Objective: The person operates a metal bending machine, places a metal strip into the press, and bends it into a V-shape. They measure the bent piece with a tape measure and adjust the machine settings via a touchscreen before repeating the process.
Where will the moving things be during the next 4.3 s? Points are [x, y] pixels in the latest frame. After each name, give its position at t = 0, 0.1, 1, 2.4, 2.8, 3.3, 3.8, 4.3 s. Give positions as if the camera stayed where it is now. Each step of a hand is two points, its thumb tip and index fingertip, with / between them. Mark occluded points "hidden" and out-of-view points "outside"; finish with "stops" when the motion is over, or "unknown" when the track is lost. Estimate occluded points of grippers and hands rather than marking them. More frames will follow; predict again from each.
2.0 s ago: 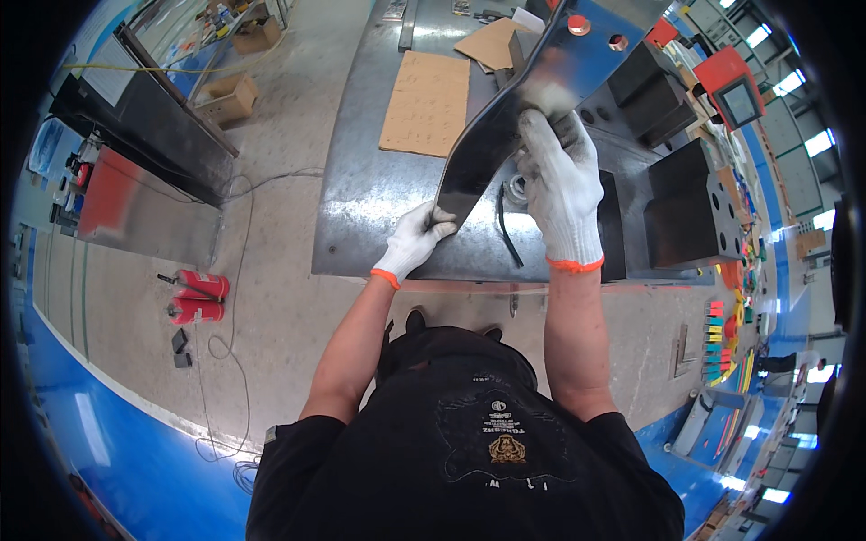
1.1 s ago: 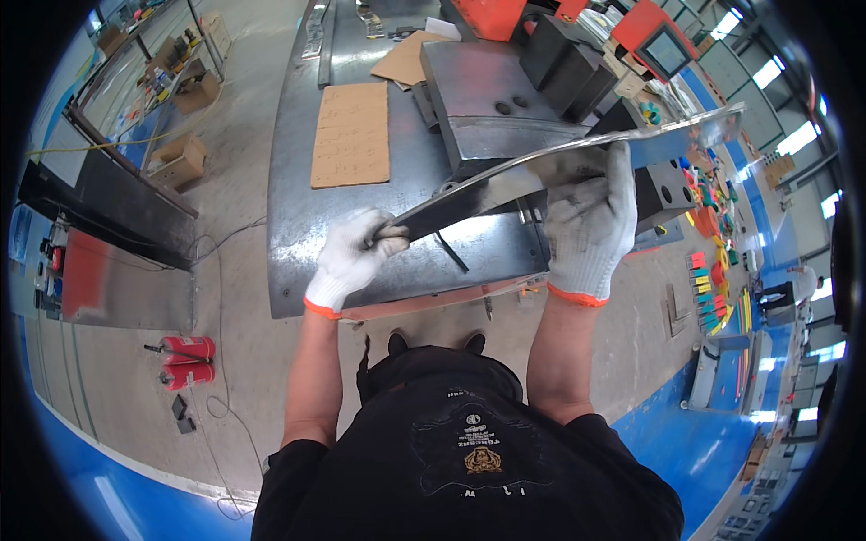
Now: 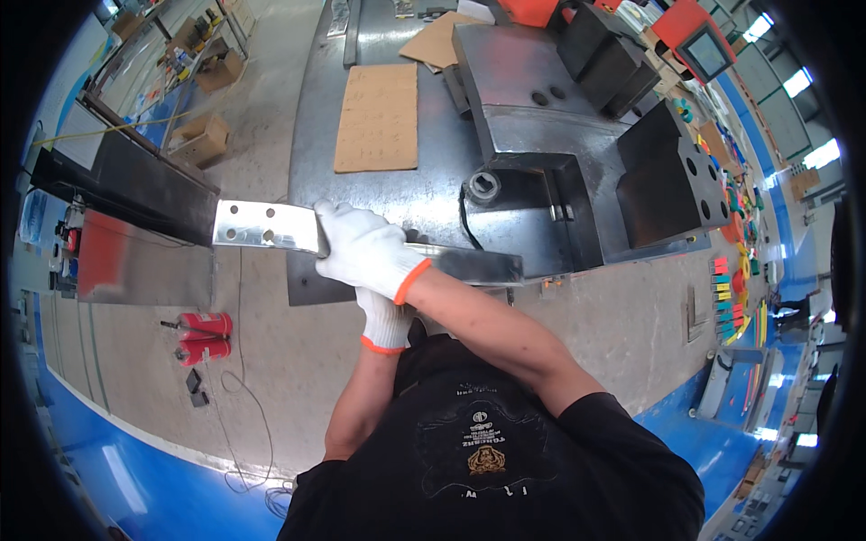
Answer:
shiny metal strip with holes: [379, 252] [360, 253] [349, 248] [362, 247] stops
tape measure with wrist strap: [482, 187] [482, 187] [540, 268] [411, 307] [416, 301] [299, 258] [306, 259] [330, 242]
left hand: [353, 257]/[381, 234] [327, 258]/[357, 221] [336, 238]/[336, 233] [434, 317]/[420, 280] [428, 319]/[418, 276] [305, 278]/[309, 246] [311, 276]/[314, 243] [340, 260]/[330, 217]
right hand: [324, 261]/[330, 218] [319, 266]/[318, 218] [526, 278]/[547, 255] [436, 296]/[426, 288] [428, 297]/[424, 278] [493, 218]/[491, 211] [489, 218]/[491, 203] [486, 196]/[483, 185]

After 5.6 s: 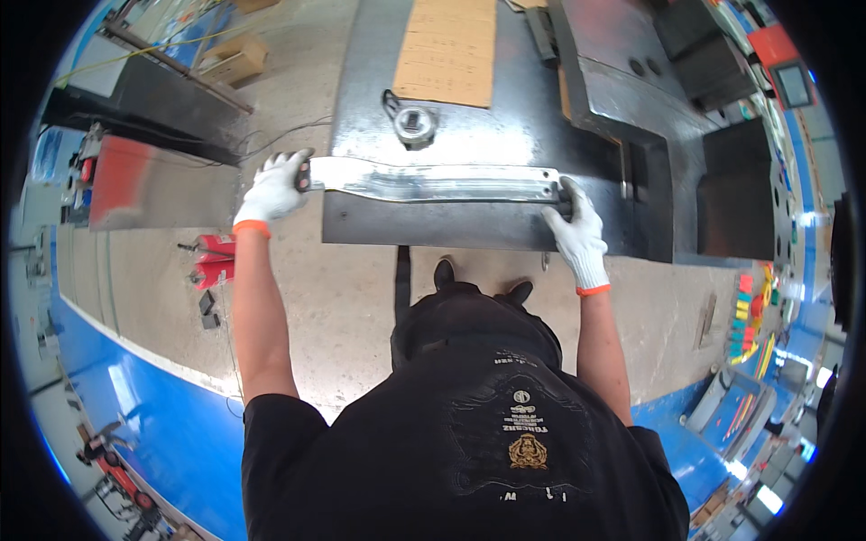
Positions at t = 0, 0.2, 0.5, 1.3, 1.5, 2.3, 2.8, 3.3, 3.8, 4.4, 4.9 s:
shiny metal strip with holes: [422, 183] [411, 187] [395, 230] [446, 225] [647, 136] [760, 325] [811, 174] [738, 123] [724, 126] [719, 131] [720, 138]
left hand: [300, 188]/[308, 151] [301, 190]/[298, 176] [305, 250]/[295, 234] [328, 342]/[306, 346] [406, 311]/[403, 279] [715, 268]/[756, 249] [727, 105]/[746, 81] [675, 92]/[667, 79] [643, 71]/[622, 70] [618, 76]/[608, 82] [636, 92]/[633, 100]
right hand: [546, 209]/[565, 177] [548, 199]/[565, 171] [553, 215]/[559, 206] [383, 276]/[385, 246] [485, 224]/[498, 139] [740, 331]/[769, 296] [822, 216]/[828, 191] [764, 158]/[762, 147] [758, 165]/[756, 153] [771, 156]/[754, 158] [774, 178]/[761, 176]

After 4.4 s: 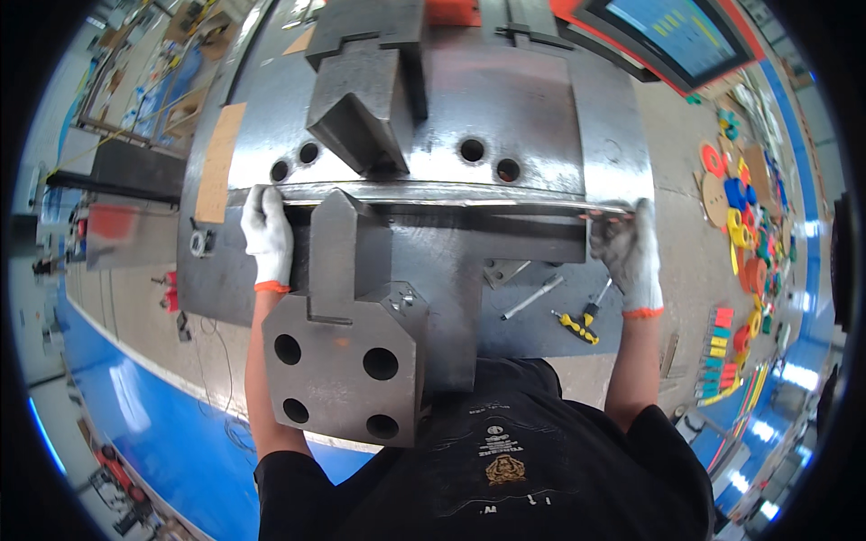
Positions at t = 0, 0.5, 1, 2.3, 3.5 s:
shiny metal strip with holes: [413, 204] [411, 224] [415, 234] [365, 234] [370, 237]
left hand: [270, 190]/[275, 193] [260, 213]/[273, 215] [248, 220]/[260, 223] [228, 217]/[245, 221] [231, 212]/[248, 218]
right hand: [646, 197]/[604, 206] [655, 233]/[627, 232] [667, 234]/[635, 221] [652, 216]/[619, 214] [654, 219]/[620, 218]

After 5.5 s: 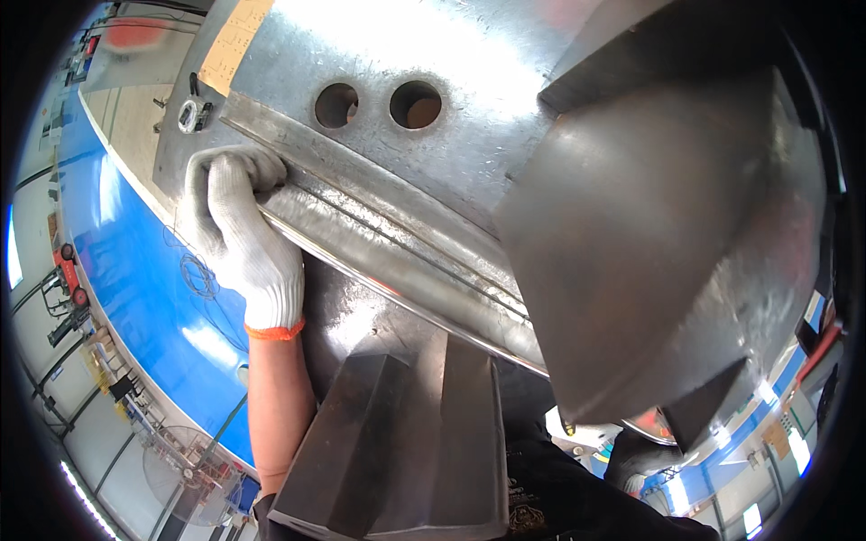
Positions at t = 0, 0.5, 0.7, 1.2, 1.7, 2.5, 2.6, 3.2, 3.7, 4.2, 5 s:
shiny metal strip with holes: [501, 338] [530, 282] [528, 276] [558, 277] [542, 282] [525, 304] [527, 306] [529, 306] [527, 300] stops
left hand: [222, 158]/[253, 167] [254, 100]/[272, 99] [270, 84]/[285, 87] [294, 80]/[306, 69] [292, 92]/[303, 92] [271, 118]/[287, 128] [269, 118]/[284, 130] [267, 119]/[284, 129] [266, 117]/[283, 130] [270, 111]/[284, 123] [272, 111]/[286, 115]
right hand: [703, 424]/[684, 391] [708, 385]/[673, 356] [711, 384]/[675, 355] [704, 373]/[686, 344] [708, 384]/[683, 367] [704, 403]/[671, 374] [704, 404]/[671, 374] [705, 406]/[673, 374] [705, 404]/[673, 372] [703, 401]/[674, 368] [699, 406]/[672, 375]

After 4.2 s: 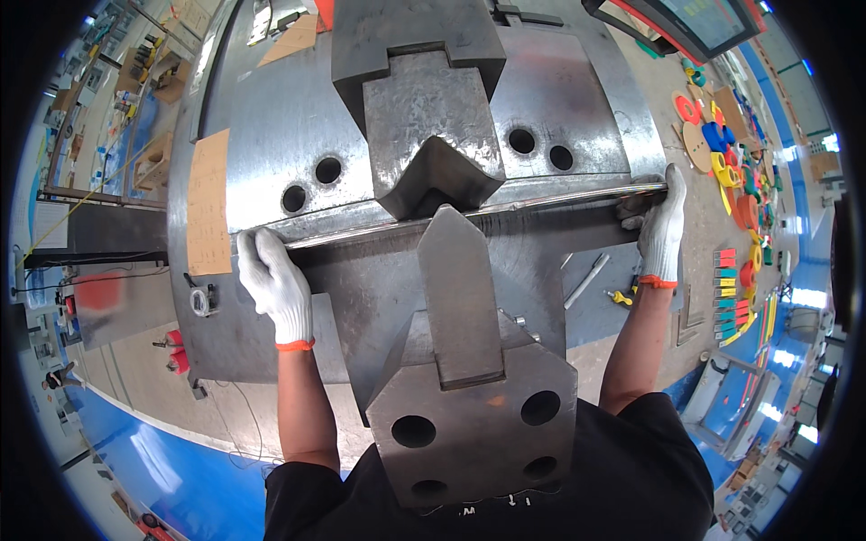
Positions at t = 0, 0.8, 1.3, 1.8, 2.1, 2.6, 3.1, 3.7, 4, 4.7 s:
shiny metal strip with holes: [464, 212] [464, 215] [466, 201] [446, 200] [449, 200] [462, 196] [461, 211] [470, 210] [459, 216] [443, 214]
left hand: [258, 229]/[270, 238] [260, 231]/[268, 236] [252, 223]/[263, 232] [250, 210]/[260, 216] [244, 212]/[251, 216] [261, 207]/[260, 205] [266, 226]/[275, 232] [268, 230]/[272, 229] [283, 226]/[287, 232] [265, 267]/[281, 275]
right hand: [673, 164]/[635, 177] [676, 170]/[639, 181] [662, 164]/[637, 176] [664, 156]/[630, 168] [664, 166]/[630, 166] [661, 165]/[636, 164] [675, 171]/[644, 184] [676, 175]/[650, 182] [671, 174]/[634, 194] [676, 223]/[636, 234]

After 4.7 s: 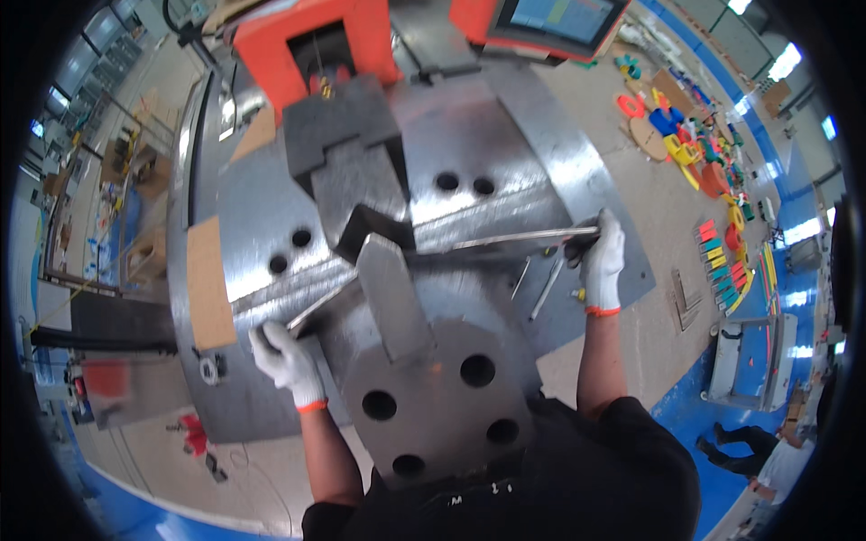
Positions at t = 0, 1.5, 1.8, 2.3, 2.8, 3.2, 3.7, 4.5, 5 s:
shiny metal strip with holes: [399, 253] [401, 260] [382, 245] [226, 171] [328, 190] [327, 191] [327, 180] [316, 179] [268, 155]
left hand: [266, 318]/[280, 325] [348, 362]/[343, 343] [330, 354]/[327, 342] [151, 277]/[156, 267] [255, 222]/[238, 230] [258, 219]/[240, 234] [260, 207]/[239, 222] [273, 236]/[240, 208] [245, 307]/[208, 309]
right hand: [611, 210]/[578, 232] [574, 337]/[562, 305] [579, 331]/[556, 305] outside [262, 71]/[274, 41] [256, 112]/[273, 47] [257, 101]/[286, 57] [271, 115]/[270, 83] [603, 188]/[630, 90]

